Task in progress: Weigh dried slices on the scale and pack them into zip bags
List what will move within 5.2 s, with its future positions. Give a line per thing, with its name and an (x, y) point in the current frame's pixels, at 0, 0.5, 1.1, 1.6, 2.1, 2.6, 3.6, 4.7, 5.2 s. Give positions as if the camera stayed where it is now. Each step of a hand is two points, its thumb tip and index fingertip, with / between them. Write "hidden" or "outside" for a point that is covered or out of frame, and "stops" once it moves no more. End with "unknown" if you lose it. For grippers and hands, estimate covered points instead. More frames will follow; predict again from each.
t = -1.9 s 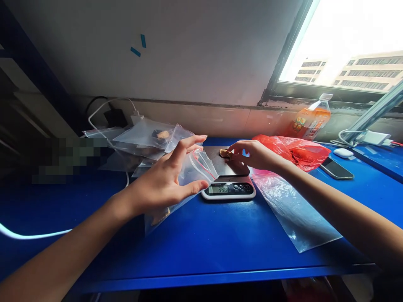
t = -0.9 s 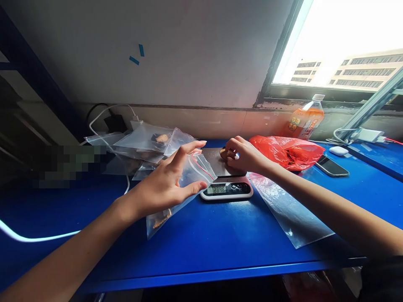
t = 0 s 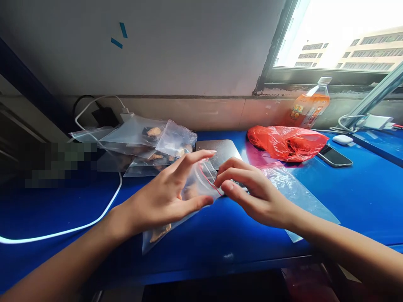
clear zip bag with dried slices: (179, 206) (191, 210) (196, 223) (211, 254) (201, 253) (178, 211) (193, 191) (124, 129) (131, 127)
rounded brown dried slice: (209, 171) (196, 196) (200, 205) (217, 245) (208, 243) (190, 213) (200, 192) hidden hidden
left hand: (212, 199)/(215, 154) (192, 153)/(192, 149) (196, 164)/(195, 156) (213, 195)/(216, 182) (211, 189)/(212, 184) (168, 153)/(148, 155) unknown
right hand: (216, 191)/(214, 195) (223, 174)/(234, 183) (229, 180)/(222, 161) (220, 202)/(210, 183) (218, 198)/(212, 183) (224, 176)/(228, 157) (233, 160)/(236, 155) (278, 125)/(283, 112) (292, 119)/(289, 112)

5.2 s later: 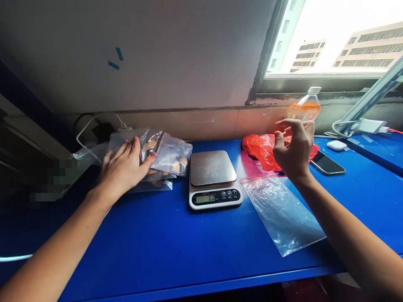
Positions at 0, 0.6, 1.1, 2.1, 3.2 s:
clear zip bag with dried slices: (129, 144) (122, 153) stops
left hand: (156, 152)/(139, 138) (161, 168)/(166, 138) (177, 198)/(190, 189) (185, 206)/(196, 203) (181, 193)/(195, 190)
right hand: (281, 135)/(277, 128) (283, 156)/(278, 158) (282, 151)/(277, 151) (273, 153)/(272, 156) (284, 137)/(284, 141)

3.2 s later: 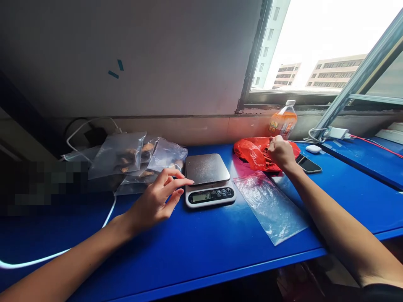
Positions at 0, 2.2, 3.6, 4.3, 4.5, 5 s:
left hand: (179, 189)/(193, 186) (182, 193)/(193, 197) (183, 196)/(194, 201) (183, 198)/(194, 203) stops
right hand: (271, 140)/(271, 144) (262, 155)/(263, 159) (262, 157)/(256, 153) (258, 162)/(255, 161) (263, 154)/(259, 152) (252, 162)/(256, 163)

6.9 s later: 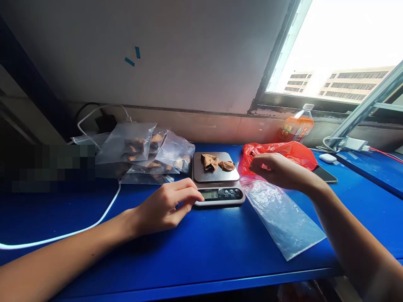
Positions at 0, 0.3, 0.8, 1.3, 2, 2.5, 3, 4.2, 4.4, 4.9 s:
empty clear zip bag: (281, 216) (283, 217) (287, 221) (288, 215) (288, 215) (288, 215) (288, 215) (288, 215) (289, 216) (293, 231)
dark-edged dried slice: hidden hidden hidden hidden hidden hidden (273, 150) (225, 166) stops
right hand: (252, 170)/(253, 177) (257, 183)/(253, 182) (254, 185)/(258, 188) (226, 165)/(229, 156) (228, 164)/(228, 166) unknown

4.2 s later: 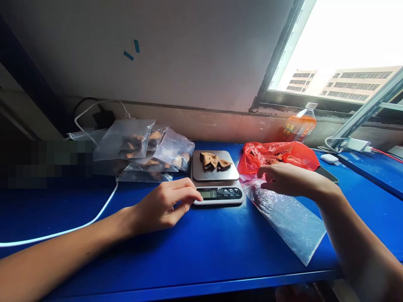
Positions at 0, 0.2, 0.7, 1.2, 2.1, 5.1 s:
empty clear zip bag: (288, 216) (289, 217) (293, 233) (281, 214) (282, 220) (282, 220)
dark-edged dried slice: (224, 164) (224, 164) (224, 164) (224, 164) (238, 161) hidden
left hand: (190, 199)/(201, 204) (190, 197)/(202, 203) (190, 198)/(202, 204) (190, 197)/(204, 195) (192, 198)/(203, 203) (190, 203)/(203, 211)
right hand: (262, 186)/(260, 184) (254, 187)/(252, 186) (259, 186)/(262, 193) (260, 167)/(266, 172) (241, 158)/(240, 150) (284, 149)/(281, 143)

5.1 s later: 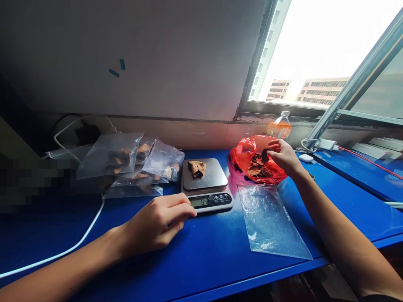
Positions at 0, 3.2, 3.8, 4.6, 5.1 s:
red plastic bag: (258, 160) hidden (268, 160) (260, 162) (262, 162)
small pale dried slice: hidden hidden (221, 169) (209, 181) (209, 181)
left hand: (182, 215)/(196, 220) (182, 207)/(196, 211) (184, 210)/(195, 214) (184, 215)/(196, 219) (184, 217)/(196, 221)

